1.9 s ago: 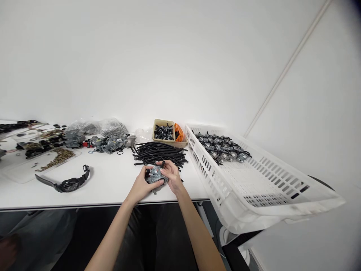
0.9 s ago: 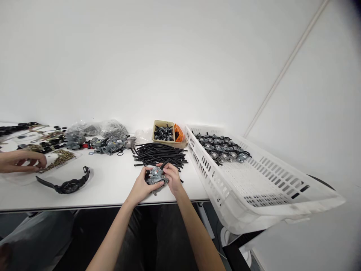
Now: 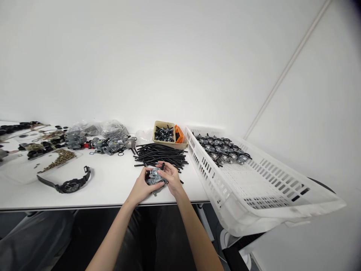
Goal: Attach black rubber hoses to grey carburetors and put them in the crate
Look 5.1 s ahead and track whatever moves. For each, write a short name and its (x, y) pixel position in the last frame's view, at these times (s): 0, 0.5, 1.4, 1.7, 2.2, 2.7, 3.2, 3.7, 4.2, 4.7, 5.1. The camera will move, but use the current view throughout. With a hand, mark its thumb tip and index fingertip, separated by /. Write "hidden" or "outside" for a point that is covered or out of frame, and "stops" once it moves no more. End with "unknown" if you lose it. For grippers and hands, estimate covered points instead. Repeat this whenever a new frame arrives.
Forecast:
grey carburetor: (156, 177) (156, 178) (154, 178) (155, 178) (155, 177) (155, 178) (155, 178) (156, 177) (154, 181) (153, 181) (138, 173)
left hand: (162, 182)/(155, 171) (162, 181)/(155, 172) (162, 181)/(154, 172) (163, 183)/(155, 171) (162, 182)/(155, 171) (162, 183)/(154, 171) (162, 182)/(154, 171) (161, 181)/(156, 171) (156, 176)/(154, 171) (150, 173)/(152, 171) (124, 165)/(139, 163)
right hand: (159, 172)/(160, 163) (160, 170)/(161, 170) (158, 173)/(158, 164) (157, 172)/(157, 168) (161, 172)/(159, 169) (160, 171)/(161, 169) (160, 171)/(158, 169) (164, 165)/(161, 164) (159, 164)/(157, 168) (159, 160)/(152, 161) (154, 168)/(153, 166)

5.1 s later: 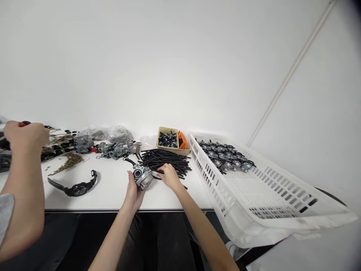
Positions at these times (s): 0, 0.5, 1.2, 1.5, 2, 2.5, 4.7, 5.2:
grey carburetor: (143, 178) (142, 174) (147, 177) (145, 176) (146, 176) (145, 176) (151, 193) (151, 189)
black rubber hose: (164, 170) (184, 151) (186, 170) (188, 175) (188, 185) (184, 191) (138, 174) (137, 186)
left hand: (130, 170)/(144, 168) (131, 170)/(145, 167) (139, 169)/(144, 169) (138, 169)/(144, 170) (142, 170)/(141, 169) (141, 169)/(141, 169) (147, 171)/(154, 179) (147, 177)/(149, 177)
right hand: (158, 174)/(157, 171) (187, 151)/(186, 144) (173, 175)/(169, 177) (174, 174)/(170, 177) (158, 181)/(159, 188) (155, 182)/(156, 188) (157, 200)/(157, 171) (160, 190)/(158, 170)

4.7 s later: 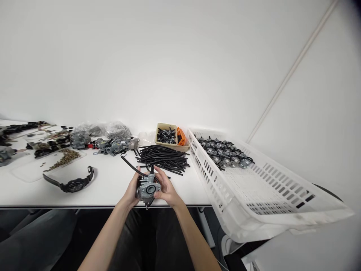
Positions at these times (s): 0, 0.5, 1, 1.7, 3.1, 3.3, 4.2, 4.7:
grey carburetor: (148, 189) (148, 186) (148, 179) (143, 174) (146, 175) (147, 175) (146, 181) (148, 188)
black rubber hose: (135, 170) (133, 182) (147, 188) (156, 176) (157, 176) (157, 177) (148, 191) (145, 198)
left hand: (144, 168)/(152, 175) (145, 173)/(147, 173) (146, 172)/(146, 166) (145, 171)/(138, 165) (146, 170)/(142, 165) (145, 170)/(142, 165) (141, 168)/(153, 170) (143, 168)/(158, 177)
right hand: (154, 197)/(154, 167) (157, 186)/(156, 166) (158, 176)/(161, 168) (156, 181)/(150, 179) (156, 181)/(155, 180) (157, 182)/(156, 181) (162, 175)/(160, 174) (155, 164)/(151, 167)

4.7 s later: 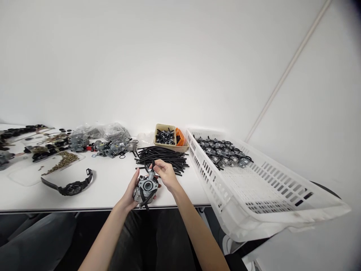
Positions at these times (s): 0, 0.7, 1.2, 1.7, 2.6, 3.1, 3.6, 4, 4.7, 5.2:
grey carburetor: (147, 189) (147, 186) (161, 181) (252, 159) (221, 166) stops
black rubber hose: (144, 199) (147, 193) (158, 178) (246, 155) hidden hidden hidden hidden hidden hidden
left hand: (142, 170)/(157, 178) (137, 168)/(150, 171) (131, 169)/(146, 166) (144, 172)/(151, 172) (149, 174)/(153, 174) (151, 176)/(153, 175) (151, 175)/(153, 175) (152, 175)/(155, 175) (96, 165)/(94, 165) (82, 171)/(73, 177)
right hand: (153, 165)/(150, 168) (152, 176)/(158, 159) (157, 193)/(166, 170) (250, 163)/(254, 149) (221, 169)/(219, 159) (224, 171)/(221, 160) (226, 171)/(224, 154) (227, 195)/(224, 173) (171, 173)/(168, 173) (172, 173)/(168, 174)

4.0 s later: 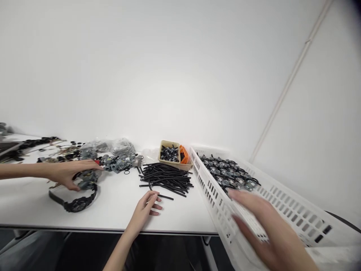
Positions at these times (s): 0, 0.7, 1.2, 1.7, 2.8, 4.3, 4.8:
grey carburetor: (87, 179) (87, 179) (89, 179) (113, 167) (157, 192) (167, 197) (166, 198)
small black elbow cap: hidden hidden hidden hidden (174, 152) (176, 189) (175, 190)
left hand: (157, 195)/(159, 195) (105, 181)/(101, 182) (87, 187)/(77, 192) (110, 164)/(101, 168) (160, 204)/(158, 183) (173, 203)/(167, 191) (173, 202)/(167, 191)
right hand: (235, 222)/(231, 197) (175, 194)/(172, 193) (176, 194)/(172, 195) (177, 192)/(173, 192) (177, 147)/(176, 147) (174, 187)/(173, 186) (170, 190)/(173, 188)

